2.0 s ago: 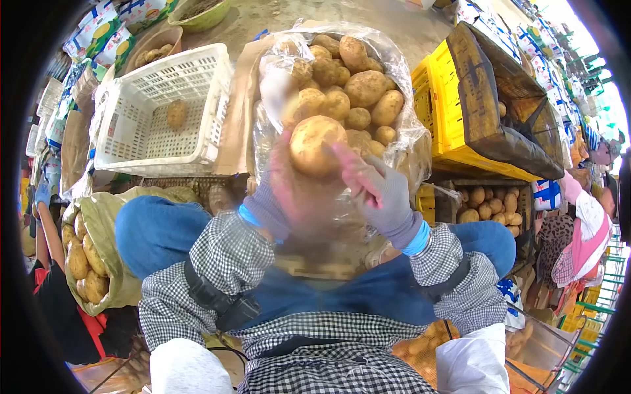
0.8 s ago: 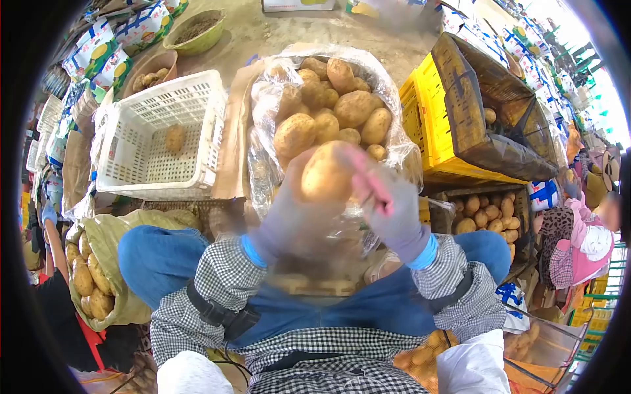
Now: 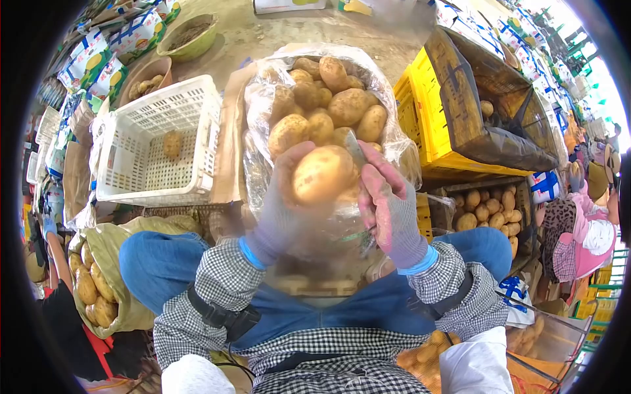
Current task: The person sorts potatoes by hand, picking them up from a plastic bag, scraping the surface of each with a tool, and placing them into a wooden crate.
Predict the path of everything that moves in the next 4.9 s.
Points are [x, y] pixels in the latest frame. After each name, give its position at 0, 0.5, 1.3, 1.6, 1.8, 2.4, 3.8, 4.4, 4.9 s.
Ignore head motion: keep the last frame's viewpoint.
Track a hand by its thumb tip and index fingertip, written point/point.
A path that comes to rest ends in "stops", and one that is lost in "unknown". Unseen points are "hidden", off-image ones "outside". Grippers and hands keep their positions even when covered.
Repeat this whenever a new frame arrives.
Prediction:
small metal scraper blade: [355, 150] [349, 146] [340, 157] [342, 149] [358, 151] hidden hidden hidden [381, 156]
large oval yellow potato: [322, 175] [325, 180] [320, 182] [321, 178] [322, 184] [354, 215] [330, 184] [315, 185] [319, 171]
left hand: [335, 211]/[306, 147] [329, 203]/[313, 149] [309, 201]/[309, 152] [326, 208]/[314, 155] [316, 175]/[332, 165] [351, 222]/[343, 182] [309, 169]/[345, 175] [297, 173]/[339, 166] [339, 185]/[327, 148]
right hand: [368, 171]/[360, 148] [364, 170]/[356, 143] [354, 181]/[349, 151] [357, 184]/[347, 149] [367, 157]/[351, 150] [370, 211]/[353, 194] [351, 224]/[337, 197] [340, 228]/[321, 198] [358, 198]/[358, 172]

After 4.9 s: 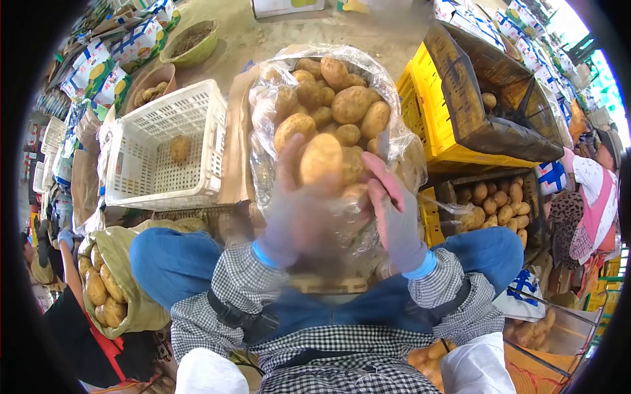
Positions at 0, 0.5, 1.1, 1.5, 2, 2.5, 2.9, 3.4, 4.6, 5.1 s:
small metal scraper blade: [383, 148] [366, 143] [359, 158] [456, 109] [525, 78] [426, 123] [381, 128] [360, 154] [357, 158] hidden
large oval yellow potato: [321, 164] [360, 185] [367, 188] [510, 103] hidden hidden hidden hidden hidden hidden
medium rounded potato: [347, 135] [347, 135] [347, 135] [347, 135] [363, 140] [393, 149] [357, 171] [363, 193] [355, 190] [343, 187]
left hand: [341, 176]/[329, 142] [361, 216]/[343, 157] [369, 221]/[355, 161] [334, 158]/[333, 134] [363, 134]/[360, 126] [380, 167]/[384, 125] [363, 190]/[359, 154] [359, 219]/[369, 166] [370, 205]/[363, 166] [344, 180]/[348, 166]
right hand: [362, 190]/[361, 165] [380, 204]/[354, 168] [387, 192]/[364, 172] [512, 96]/[511, 102] [519, 93]/[521, 82] [443, 149]/[433, 120] [383, 165]/[379, 140] [379, 158]/[360, 164] [372, 159]/[357, 160] [364, 169]/[356, 183]

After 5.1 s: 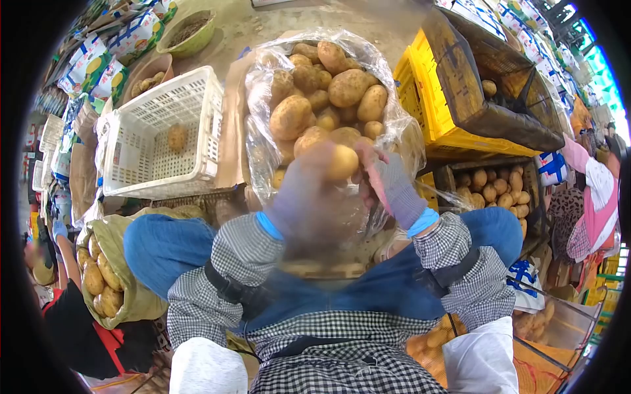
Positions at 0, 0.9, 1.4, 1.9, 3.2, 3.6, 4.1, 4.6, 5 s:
small metal scraper blade: hidden hidden hidden [376, 91] [398, 87] [326, 134] [364, 111] [353, 117] [343, 123]
medium rounded potato: [336, 163] [508, 82] hidden hidden hidden hidden hidden hidden hidden
long blemished potato: [291, 117] [291, 117] [307, 137] [344, 136] [338, 132] [341, 138] [335, 135] [332, 139] [323, 137]
left hand: [338, 157]/[342, 144] [317, 163]/[300, 132] [299, 135]/[305, 128] [328, 143]/[328, 117] [345, 160]/[314, 115] [353, 163]/[320, 127] [340, 157]/[323, 114] [337, 165]/[325, 113] [335, 157]/[314, 112]
right hand: [359, 148]/[351, 163] [517, 82]/[510, 74] [450, 98]/[440, 77] [369, 159]/[368, 107] [395, 131]/[391, 98] [357, 157]/[338, 128] [372, 130]/[365, 106] [355, 152]/[345, 123] [356, 144]/[345, 117]

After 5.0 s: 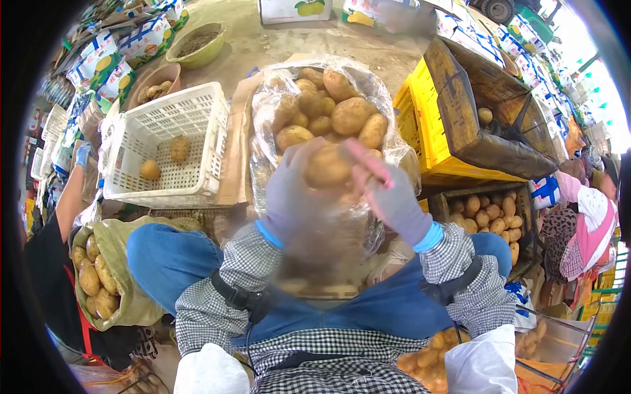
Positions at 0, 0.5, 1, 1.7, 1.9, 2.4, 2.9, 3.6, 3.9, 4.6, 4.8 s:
small metal scraper blade: [346, 154] [427, 117] [458, 119] [346, 173] [346, 167] [357, 156] [349, 163] [337, 174] [334, 181] [338, 174] [339, 172]
long blemished potato: [328, 166] [187, 130] [187, 153] [188, 182] stops
very large plump potato: hidden [317, 153] [339, 146] [359, 191] [338, 190] [337, 184] [313, 181] [332, 182] [337, 185] [366, 172] [334, 174]
left hand: [337, 185]/[321, 143] [177, 129]/[167, 131] [325, 157]/[319, 132] [334, 184]/[352, 161] [323, 183]/[341, 164] [319, 167]/[340, 160] [305, 164]/[341, 186] [302, 164]/[336, 162] [306, 165]/[335, 165] [301, 160]/[324, 146] [314, 164]/[351, 161]
right hand: [358, 174]/[349, 148] [437, 135]/[428, 117] [466, 138]/[459, 116] [366, 198]/[356, 168] [368, 189]/[357, 164] [366, 178]/[358, 150] [344, 214]/[321, 201] [357, 195]/[343, 167] [359, 196]/[348, 168] [369, 176]/[352, 159] [360, 184]/[349, 152]

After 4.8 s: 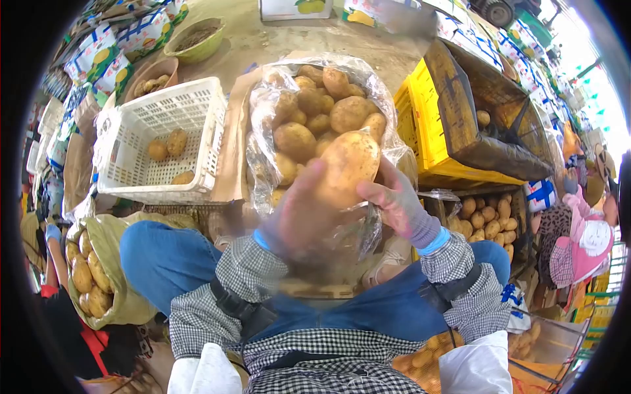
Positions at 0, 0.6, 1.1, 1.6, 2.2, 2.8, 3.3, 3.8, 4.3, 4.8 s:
small metal scraper blade: [340, 170] [343, 163] [325, 178] hidden hidden hidden hidden hidden [538, 119] [487, 124]
very large plump potato: [347, 169] [328, 169] [331, 172] [327, 171] [324, 170] [354, 179] [505, 101] hidden hidden hidden
left hand: [316, 161]/[353, 159] [300, 157]/[338, 154] [311, 165]/[346, 174] [306, 165]/[343, 195] [310, 170]/[328, 175] [344, 190]/[344, 162] [362, 143]/[361, 132] [389, 123]/[384, 120] [374, 134]/[372, 130] [377, 136]/[385, 121]
right hand: [363, 182]/[351, 150] [357, 183]/[345, 159] [348, 200]/[332, 174] [344, 212]/[321, 186] [339, 220]/[322, 190] [354, 190]/[351, 166] [508, 98]/[503, 103] [487, 124]/[492, 126] [525, 139]/[526, 116] [486, 145]/[488, 119]

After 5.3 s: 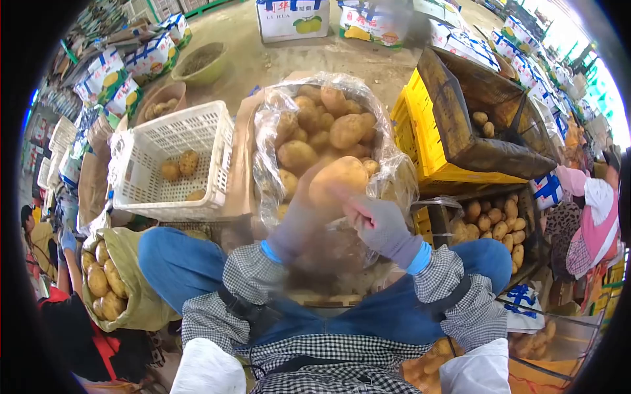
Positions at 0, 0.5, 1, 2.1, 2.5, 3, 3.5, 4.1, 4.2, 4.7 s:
small metal scraper blade: [427, 138] [386, 154] [348, 169] hidden hidden hidden hidden [511, 109] [509, 107] [495, 104]
smooth oblong potato: [338, 182] [333, 186] [333, 188] [342, 186] [341, 188] [351, 195] [488, 122] hidden hidden hidden
left hand: [344, 213]/[326, 164] [342, 213]/[324, 169] [341, 209]/[328, 173] [343, 212]/[327, 165] [320, 198]/[320, 165] [333, 213]/[331, 175] [322, 174]/[321, 157] [324, 164]/[322, 156] [328, 164]/[326, 157] [177, 78]/[178, 78]
right hand: [364, 205]/[347, 181] [343, 207]/[335, 184] [356, 192]/[350, 168] [354, 207]/[350, 168] [351, 220]/[351, 162] [370, 190]/[361, 179] [494, 113]/[495, 121] [500, 115]/[497, 104] [497, 117]/[494, 104] [494, 121]/[480, 105]

